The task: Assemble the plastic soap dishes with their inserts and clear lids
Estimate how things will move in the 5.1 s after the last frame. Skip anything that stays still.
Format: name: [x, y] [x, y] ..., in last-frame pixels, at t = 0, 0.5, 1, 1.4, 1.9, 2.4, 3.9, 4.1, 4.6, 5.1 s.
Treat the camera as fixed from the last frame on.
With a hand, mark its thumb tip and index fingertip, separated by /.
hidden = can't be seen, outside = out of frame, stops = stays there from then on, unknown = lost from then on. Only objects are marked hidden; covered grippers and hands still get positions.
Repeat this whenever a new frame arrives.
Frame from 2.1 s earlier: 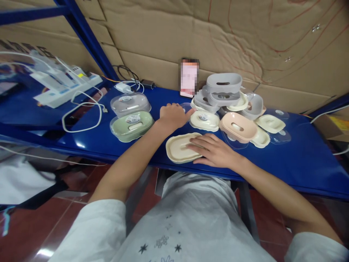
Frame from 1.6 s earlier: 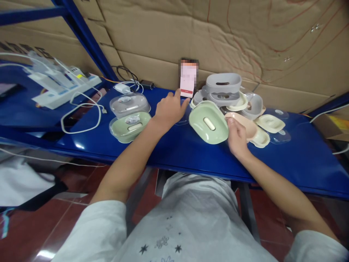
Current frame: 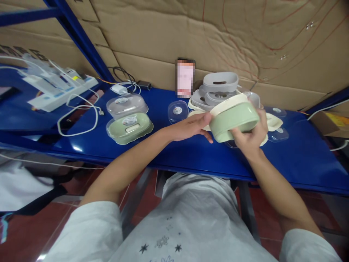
cream soap dish base: [226, 104] [179, 82] [173, 107] [204, 107] [253, 118] [270, 100] [273, 106] stops
green slotted insert: [234, 122] [297, 88] [274, 111] [267, 115] stops
green slotted insert: [130, 129] [130, 129] [130, 129] [130, 129] [130, 129] [135, 127] [184, 153] [183, 152] [183, 151] [235, 120]
clear lid with sticker: [129, 122] [129, 122] [129, 122] [129, 122] [129, 122] [132, 120] [182, 107] stops
left hand: [213, 116]/[229, 125] [156, 60]/[174, 69] [168, 88]/[168, 91] [193, 86]/[191, 94] [220, 131]/[216, 125] [141, 133]/[130, 117] [184, 168]/[182, 145] [184, 168]/[181, 145] [183, 165]/[175, 135] [182, 165]/[184, 148]
right hand: [226, 127]/[241, 104] [281, 100]/[314, 82] [271, 108]/[279, 108] [259, 114]/[260, 95] [252, 145]/[251, 136] [267, 108]/[265, 102] [189, 119]/[185, 112] [190, 125]/[185, 116] [188, 167]/[181, 158] [237, 137]/[233, 127]

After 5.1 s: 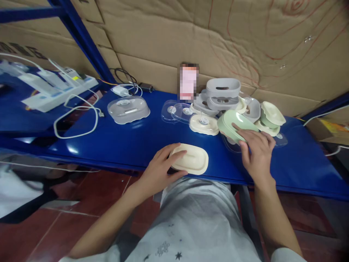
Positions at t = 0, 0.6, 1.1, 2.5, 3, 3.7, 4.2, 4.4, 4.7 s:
green slotted insert: [239, 126] [235, 123] [190, 107] [187, 108] stops
cream soap dish base: [190, 159] [193, 162] [193, 162] [304, 154] stops
grey slotted insert: [129, 111] [129, 111] [129, 111] [135, 110] [177, 160] [194, 167] stops
clear lid with sticker: [126, 105] [126, 105] [126, 105] [131, 104] [174, 153] [197, 160] [271, 144] [305, 138] [295, 133]
left hand: [185, 170]/[187, 153] [185, 173]/[189, 159] [186, 174]/[190, 159] [144, 119]/[127, 103] [172, 173]/[173, 156] [189, 185]/[191, 156] [188, 183]/[192, 157] [188, 183]/[192, 162] [187, 183]/[192, 161]
right hand: [240, 142]/[236, 133] [237, 136]/[233, 129] [191, 114]/[190, 112] [293, 156]/[296, 156] [222, 182]/[221, 165] [209, 183]/[206, 163] unknown

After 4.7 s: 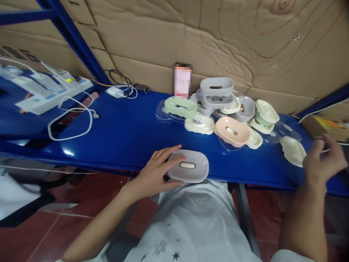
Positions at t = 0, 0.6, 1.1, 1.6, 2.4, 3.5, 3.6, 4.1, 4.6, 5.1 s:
grey slotted insert: [188, 166] [186, 162] [202, 159] [291, 143] [285, 141] stops
cream soap dish base: [188, 165] [184, 162] [182, 168] [189, 158] [189, 156] [189, 169] [189, 171] [189, 158] stops
pink slotted insert: [232, 131] [232, 131] [232, 131] [232, 131] [234, 130] [190, 155] [190, 155] [189, 157] [190, 157] [191, 159]
clear lid with sticker: [230, 145] [230, 145] [230, 145] [230, 145] [230, 145] [230, 145] [230, 145] [230, 145] [230, 142] [218, 146]
left hand: [182, 181]/[187, 159] [180, 177]/[184, 153] [182, 178]/[183, 150] [180, 169]/[189, 155] [176, 167]/[185, 160] [178, 168]/[183, 158] [178, 168]/[182, 157] [179, 170]/[182, 162] [179, 169]/[185, 160] [180, 170]/[186, 156]
right hand: [315, 144]/[316, 135] [188, 179]/[184, 169] [216, 173]/[209, 166] [298, 153]/[300, 150] [240, 149]/[244, 138] [199, 173]/[194, 165] [200, 172]/[194, 164] [196, 174]/[192, 168] [228, 150]/[228, 146] [237, 146]/[235, 140]

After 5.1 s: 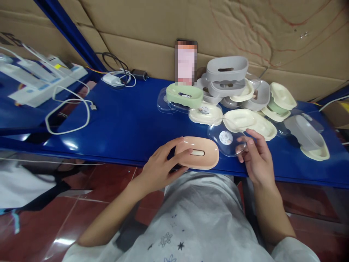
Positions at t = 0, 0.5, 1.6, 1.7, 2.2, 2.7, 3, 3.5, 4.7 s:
green slotted insert: [184, 95] [184, 95] [184, 95] [184, 95] [184, 95] [184, 95] [184, 95] [184, 95] [203, 148]
cream soap dish base: [197, 153] [198, 153] hidden hidden [133, 119] stops
pink slotted insert: [197, 153] [198, 153] [193, 152] [192, 150] [131, 117] stops
clear lid with sticker: [227, 138] [203, 142] [195, 149] [193, 147] [129, 110] stops
cream soap dish base: [242, 120] [242, 120] [242, 120] [242, 120] [243, 121] [209, 149] [207, 144] [206, 145] [203, 150]
left hand: [185, 164]/[192, 150] [186, 165]/[193, 150] [185, 167]/[186, 151] [182, 164]/[181, 149] [137, 133]/[117, 112] [197, 165]/[205, 150] [187, 157]/[198, 152] [193, 160]/[197, 156] [194, 162]/[200, 152]
right hand: [249, 139]/[246, 132] [227, 149]/[219, 139] [207, 168]/[199, 153] [207, 169]/[202, 150] [235, 145]/[237, 130] [225, 163]/[209, 159] [220, 161]/[212, 149] [219, 161]/[211, 151] [214, 168]/[208, 155]

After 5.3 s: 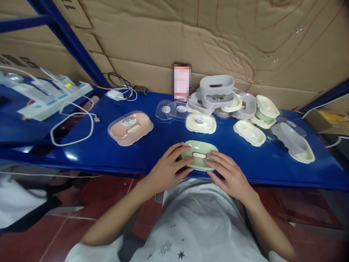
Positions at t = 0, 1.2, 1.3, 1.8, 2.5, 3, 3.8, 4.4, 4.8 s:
green slotted insert: [200, 156] [199, 156] [200, 156] [200, 156] [199, 157] [199, 156] [132, 140] [130, 135] [130, 135]
cream soap dish base: [199, 155] [199, 155] [199, 155] [200, 156] hidden hidden [133, 139] [132, 134] [132, 134]
clear lid with sticker: [200, 120] [200, 120] [200, 120] [199, 119] [200, 153] [200, 152] [128, 133] [128, 129] [128, 129]
cream soap dish base: [201, 124] [201, 124] [201, 124] [201, 124] [201, 124] [201, 124] [207, 139] [206, 142] [197, 158]
grey slotted insert: [217, 84] [217, 84] [217, 84] [217, 84] [217, 84] [217, 84] [217, 84] [216, 85] [208, 147]
left hand: [190, 168]/[195, 161] [191, 168]/[195, 161] [191, 168]/[195, 161] [190, 168]/[195, 161] [191, 167]/[194, 147] [191, 168]/[193, 148] [133, 151]/[118, 135] [199, 162]/[203, 152] [190, 164]/[194, 148]
right hand: [210, 173]/[203, 163] [210, 174]/[204, 162] [214, 170]/[210, 152] [206, 131]/[203, 119] [211, 172]/[207, 156] [211, 171]/[206, 156] [217, 162]/[210, 147] [226, 94]/[222, 89] [221, 164]/[215, 158]

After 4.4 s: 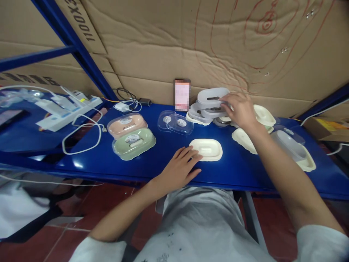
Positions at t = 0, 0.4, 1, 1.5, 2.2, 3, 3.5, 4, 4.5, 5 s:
clear lid with sticker: [182, 124] [182, 124] [182, 124] [179, 124] [194, 159] [193, 158] [148, 158] [142, 144] stops
cream soap dish base: [206, 150] [196, 166] [196, 160] [195, 162] [194, 162] [193, 161] [150, 162] [144, 149] stops
grey slotted insert: [213, 97] [206, 155] [196, 160] [195, 163] [194, 163] [194, 162] [148, 163] [142, 150] stops
clear lid with sticker: [167, 120] [167, 120] [167, 120] [167, 120] [167, 120] [167, 120] [167, 120] [181, 133] [191, 139] [189, 146]
grey slotted insert: [214, 111] [214, 111] [214, 111] [214, 111] [214, 111] [214, 111] [214, 111] [214, 111] [216, 107] [207, 124]
cream soap dish base: [230, 113] [230, 113] [230, 113] [230, 113] [230, 113] [230, 113] [230, 113] [230, 113] [229, 129] [227, 148]
left hand: [199, 169]/[202, 159] [189, 172]/[193, 156] [189, 172]/[189, 163] [190, 175]/[187, 164] [190, 176]/[191, 153] [191, 174]/[188, 154] [147, 175]/[135, 161] [143, 159]/[129, 145] [186, 160]/[197, 150] [192, 159]/[195, 148]
right hand: [223, 105]/[219, 100] [219, 172]/[213, 166] [208, 174]/[200, 164] [184, 137]/[177, 126] [205, 179]/[196, 165] [207, 177]/[197, 164] [186, 155]/[176, 144] [184, 152]/[178, 140] [226, 119]/[221, 109] [213, 136]/[209, 129]

